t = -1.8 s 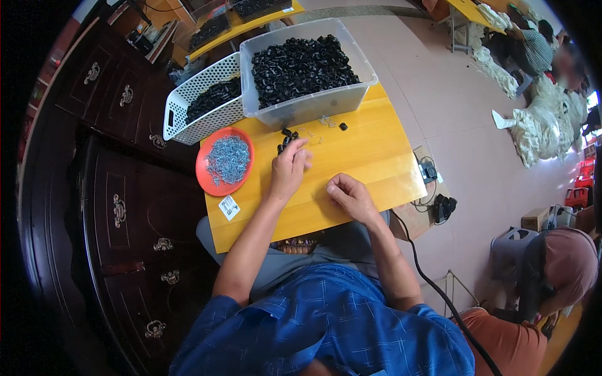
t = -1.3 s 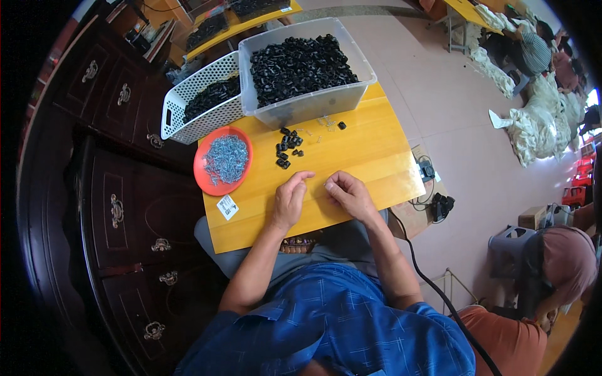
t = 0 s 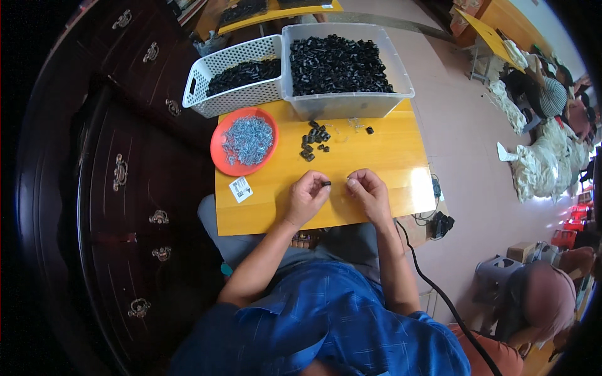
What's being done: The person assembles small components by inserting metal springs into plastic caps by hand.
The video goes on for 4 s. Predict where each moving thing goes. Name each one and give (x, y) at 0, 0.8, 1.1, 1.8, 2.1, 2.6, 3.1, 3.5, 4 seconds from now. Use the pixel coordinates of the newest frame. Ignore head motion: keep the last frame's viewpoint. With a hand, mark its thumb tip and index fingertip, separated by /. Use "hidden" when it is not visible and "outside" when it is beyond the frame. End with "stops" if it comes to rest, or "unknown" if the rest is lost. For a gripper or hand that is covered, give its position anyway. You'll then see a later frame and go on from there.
black plastic cap: (325, 183) (330, 187) (332, 186) (331, 184) (333, 185) (333, 185) (336, 189) (345, 195) (345, 195)
small black plastic insert: (326, 149) (326, 149) (326, 149) (326, 149) (328, 149) (337, 156) (345, 188) (350, 197) hidden
small metal spring: (348, 180) (335, 186) (336, 186) hidden hidden hidden hidden hidden hidden
left hand: (328, 188)/(325, 183) (330, 190)/(331, 183) (332, 191)/(331, 184) (334, 189)/(332, 183) (333, 191)/(331, 185) (336, 190)/(332, 186) (333, 193)/(336, 185) (340, 197)/(344, 190) (342, 197)/(344, 193)
right hand: (352, 179)/(351, 181) (340, 187)/(340, 185) (341, 189)/(342, 187) (340, 166)/(342, 168) (330, 154)/(332, 146) (344, 154)/(341, 156) (351, 185)/(348, 184) (355, 193)/(352, 194) (352, 194)/(353, 196)

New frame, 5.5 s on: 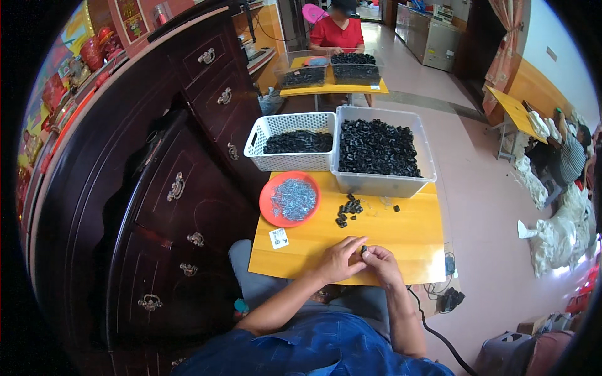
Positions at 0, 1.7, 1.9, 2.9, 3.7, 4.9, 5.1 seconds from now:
black plastic cap: (364, 249) (361, 254) (361, 251) (322, 178) hidden hidden hidden
black plastic cap: (342, 225) (342, 225) (342, 225) (342, 225) (342, 225) (346, 246) (346, 249)
left hand: (362, 260)/(367, 238) (363, 258)/(366, 248) (364, 256)/(367, 245) (326, 187)/(326, 169) (292, 151)/(293, 135) (339, 248)/(341, 239) (344, 252)/(347, 246)
right hand: (365, 253)/(363, 254) (366, 251)/(356, 255) (368, 251)/(357, 254) (373, 251)/(364, 251) (362, 252)/(357, 251) (349, 248)/(350, 248) (349, 249)/(349, 250)

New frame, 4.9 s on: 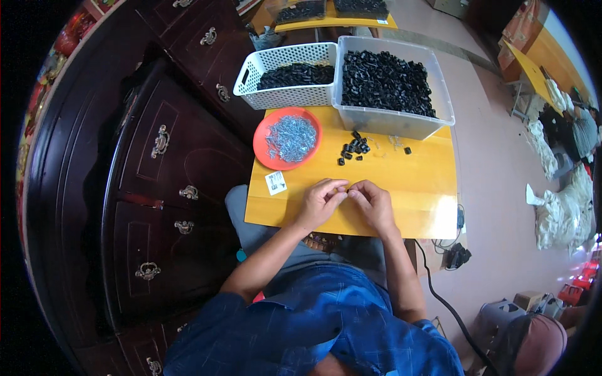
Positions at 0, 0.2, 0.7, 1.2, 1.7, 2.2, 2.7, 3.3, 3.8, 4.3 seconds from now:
black plastic cap: (350, 191) (351, 195) (355, 192) (342, 190) (330, 187) (343, 186) (348, 197) (346, 199) (374, 191) (382, 190)
small metal spring: hidden hidden hidden hidden hidden (367, 181) (354, 196) hidden hidden hidden
left hand: (343, 194)/(345, 183) (349, 198)/(351, 191) (351, 195)/(352, 189) (342, 192)/(344, 186) (328, 191)/(331, 181) (339, 188)/(342, 184) (344, 200)/(347, 195) (342, 201)/(344, 196) (357, 192)/(357, 181) (360, 169)/(360, 159)
right hand: (354, 193)/(355, 192) (354, 195)/(354, 195) (364, 191)/(359, 193) (367, 179)/(366, 179) (386, 156)/(386, 154) (371, 182)/(372, 182) (357, 196)/(358, 196) (350, 199)/(351, 198) (376, 191)/(373, 191) (381, 193)/(382, 189)

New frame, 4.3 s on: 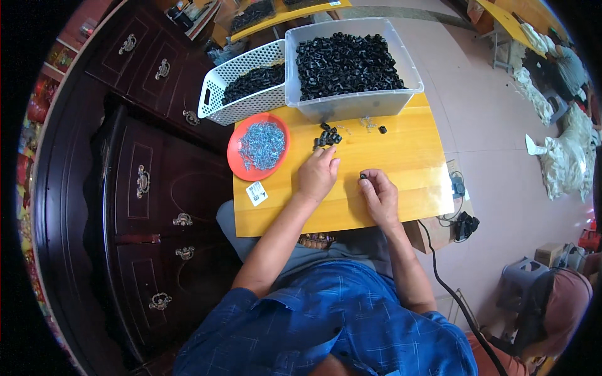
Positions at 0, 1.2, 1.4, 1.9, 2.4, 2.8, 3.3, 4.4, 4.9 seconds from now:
black plastic cap: (363, 177) (351, 189) (351, 191) (349, 193) (355, 182) (350, 188) (353, 189) (225, 94) hidden
left hand: (338, 160)/(335, 150) (336, 188)/(340, 184) (340, 190)/(344, 186) (343, 192)/(346, 190) (348, 188)/(350, 175) (350, 192)/(354, 175) (353, 192)/(355, 180) (231, 101)/(226, 80) (320, 166)/(320, 151)
right hand: (363, 181)/(363, 176) (353, 192)/(352, 188) (353, 194)/(352, 190) (351, 196)/(350, 194) (358, 186)/(353, 185) (356, 186)/(350, 184) (363, 184)/(356, 187) (343, 188)/(341, 188) (348, 186)/(345, 185)

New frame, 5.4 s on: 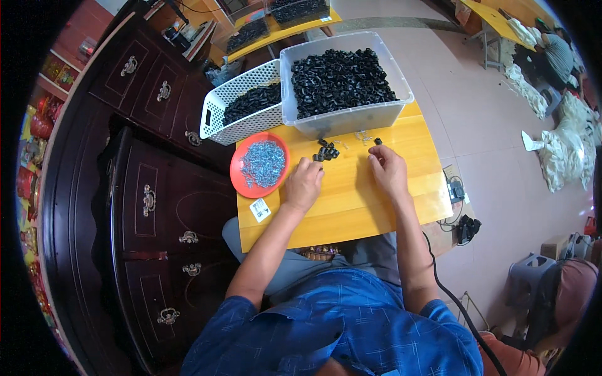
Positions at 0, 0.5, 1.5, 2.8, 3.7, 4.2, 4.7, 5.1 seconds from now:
black plastic cap: (321, 168) (331, 195) hidden hidden hidden (336, 199) (338, 201) (334, 197)
small metal spring: hidden hidden (361, 181) (342, 195) (347, 196) (354, 192) (352, 195) (349, 196)
left hand: (322, 173)/(320, 167) (328, 193)/(330, 192) (340, 196)/(343, 191) (337, 194)/(339, 201) (343, 195)/(344, 198) (338, 199)/(344, 194) (336, 201)/(340, 195) (332, 198)/(334, 194)
right hand: (372, 158)/(372, 152) (364, 141)/(370, 140) (365, 173)/(365, 177) (352, 192)/(354, 186) (350, 198)/(350, 197) (357, 193)/(358, 191) stops

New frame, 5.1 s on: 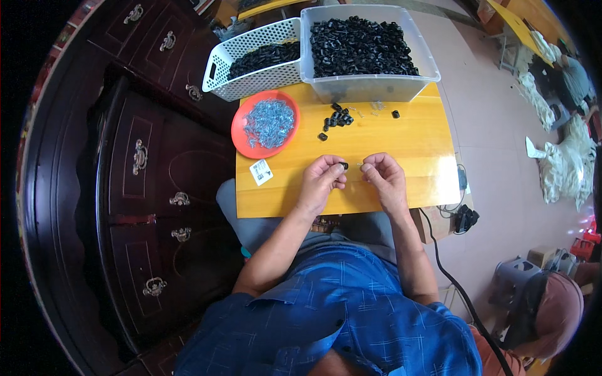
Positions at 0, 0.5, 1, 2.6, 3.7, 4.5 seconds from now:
black plastic cap: (343, 165) (349, 168) (351, 168) (367, 160) (368, 159) (363, 176)
small black plastic insert: hidden hidden hidden (346, 130) (345, 141) (358, 176)
left hand: (341, 167)/(343, 163) (344, 170)/(346, 164) (347, 172)/(350, 168) (349, 154)/(352, 146) (343, 145)/(345, 138) (354, 177)/(357, 172)
right hand: (365, 166)/(366, 163) (359, 168)/(359, 166) (354, 173)/(356, 169) (368, 165)/(370, 159) (369, 165)/(370, 157) (366, 178)/(363, 173)

